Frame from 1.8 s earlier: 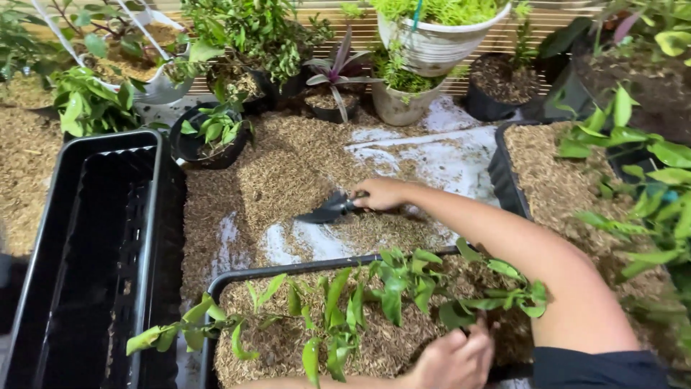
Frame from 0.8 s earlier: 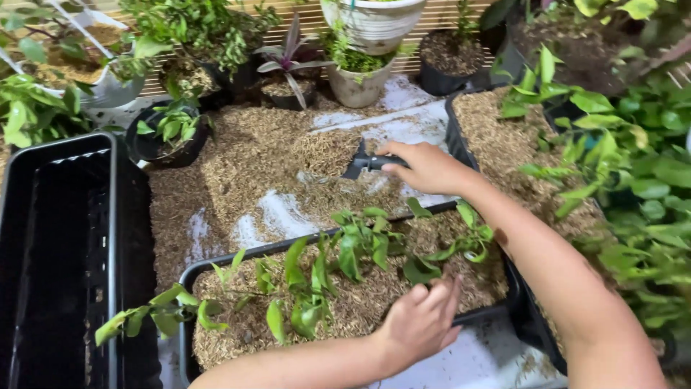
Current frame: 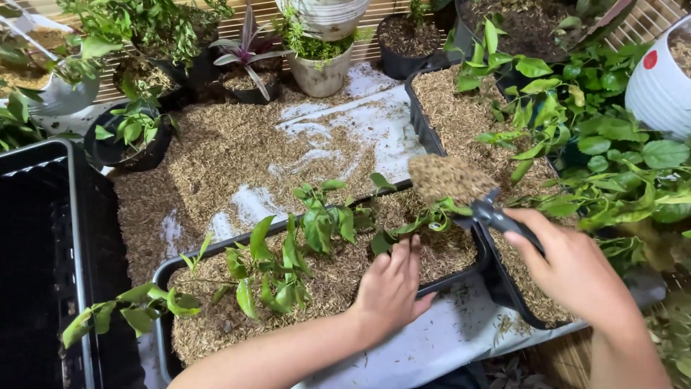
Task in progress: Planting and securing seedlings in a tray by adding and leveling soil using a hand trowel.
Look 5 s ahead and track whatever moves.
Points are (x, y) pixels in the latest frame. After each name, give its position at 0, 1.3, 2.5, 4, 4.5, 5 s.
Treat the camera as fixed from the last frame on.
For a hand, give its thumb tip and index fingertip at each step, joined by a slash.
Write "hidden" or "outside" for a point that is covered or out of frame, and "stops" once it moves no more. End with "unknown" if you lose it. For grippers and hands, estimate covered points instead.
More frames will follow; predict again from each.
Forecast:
black hand trowel: (477, 202) (511, 271) (459, 265) (464, 254) (467, 259) (481, 279)
left hand: (437, 296)/(414, 241) (437, 299)/(421, 245) (440, 296)/(419, 240) (442, 295)/(432, 243) (443, 297)/(428, 244) (442, 297)/(423, 244)
right hand: (514, 238)/(506, 216) (562, 293)/(556, 282) (483, 309)/(468, 271) (488, 281)/(471, 252) (502, 304)/(483, 272) (525, 325)/(503, 286)

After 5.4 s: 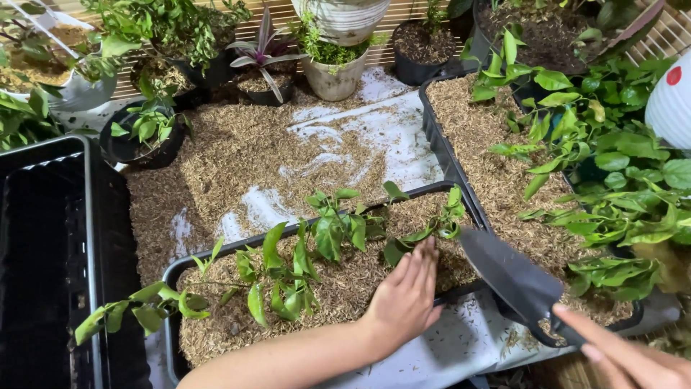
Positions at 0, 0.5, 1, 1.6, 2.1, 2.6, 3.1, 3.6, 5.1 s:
black hand trowel: (527, 292) (361, 154) (299, 153) (273, 139) (291, 118) (372, 146) (486, 196) (510, 295) (488, 270)
left hand: (446, 312)/(435, 255) (447, 309)/(434, 258) (442, 299)/(437, 256) (438, 299)/(429, 266) (449, 308)/(435, 255) (450, 309)/(436, 254) (450, 309)/(435, 254) (448, 310)/(431, 261) (455, 325)/(441, 256)
right hand: (590, 350)/(561, 304) (386, 158)/(380, 149) (321, 147)/(309, 150) (288, 150)/(285, 139) (317, 134)/(311, 123) (414, 171)/(404, 150) (528, 242)/(521, 215) (572, 342)/(556, 304) (531, 316)/(513, 282)

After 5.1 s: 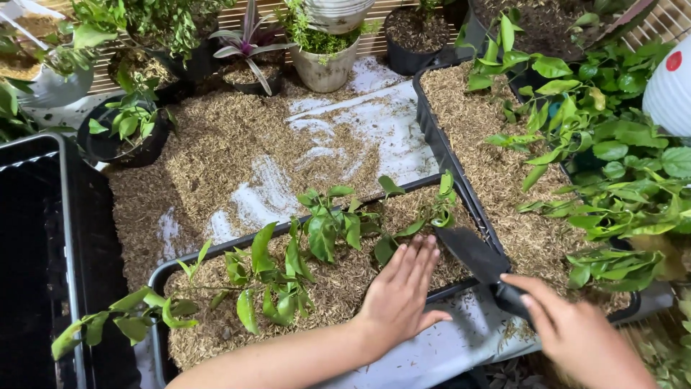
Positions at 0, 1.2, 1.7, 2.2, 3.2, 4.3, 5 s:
black hand trowel: (485, 265) (463, 256) (455, 230) (459, 232) (473, 264) (457, 288) (461, 287)
left hand: (453, 322)/(437, 252) (452, 321)/(439, 258) (441, 327)/(448, 267) (434, 304)/(447, 269) (451, 327)/(450, 283) (389, 270)/(388, 269) (256, 353)/(264, 344)
right hand: (530, 310)/(511, 276) (495, 306)/(475, 266) (480, 279)/(469, 241) (486, 293)/(472, 252) (512, 315)/(490, 277) (509, 322)/(485, 300) (510, 326)/(485, 301)

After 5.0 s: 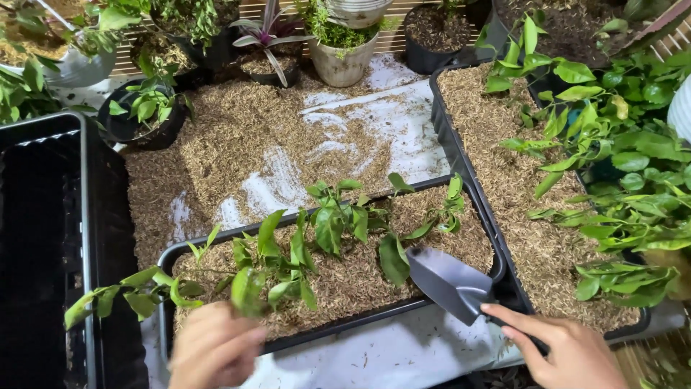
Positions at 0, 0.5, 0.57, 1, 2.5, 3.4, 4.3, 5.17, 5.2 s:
black hand trowel: (462, 290) (504, 228) (494, 206) (420, 118) (370, 111) (368, 117) stops
left hand: (254, 338)/(262, 329) (76, 246)/(73, 240) (33, 254)/(26, 251) (335, 338)/(338, 336) (420, 264)/(387, 222) (392, 219)/(392, 199) (380, 216)/(393, 235) (385, 247)/(373, 219) (347, 244)/(333, 218)
right hand: (510, 331)/(486, 305) (556, 273)/(539, 247) (540, 256)/(528, 228) (454, 171)/(431, 150) (401, 141)/(383, 137) (401, 143)/(384, 144) (403, 147)/(382, 149) (411, 148)/(379, 143) (410, 148)/(379, 143)

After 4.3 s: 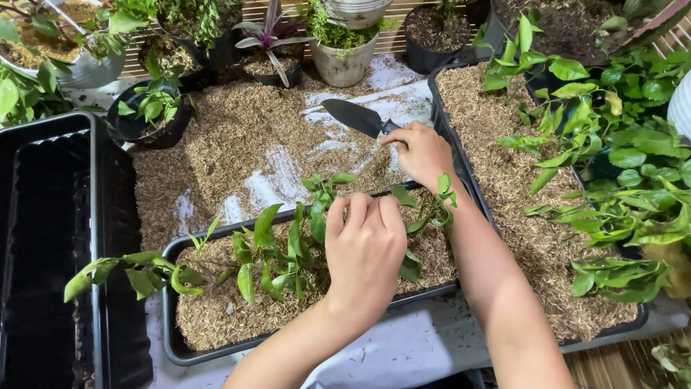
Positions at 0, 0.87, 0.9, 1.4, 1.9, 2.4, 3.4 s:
black hand trowel: (364, 121) (365, 118) (365, 118) (367, 118) (367, 117) (363, 126) (292, 110)
left hand: (375, 208)/(386, 226) (376, 235)/(364, 207) (338, 231)/(325, 206) (114, 179)/(122, 170) (179, 200)/(185, 190) (222, 213)/(220, 234) (230, 215)/(214, 247)
right hand: (401, 143)/(381, 145) (409, 145)/(378, 140) (409, 145)/(378, 140) (405, 144)/(378, 140) (398, 143)/(385, 146) (387, 149)/(390, 137) (311, 123)/(310, 116)

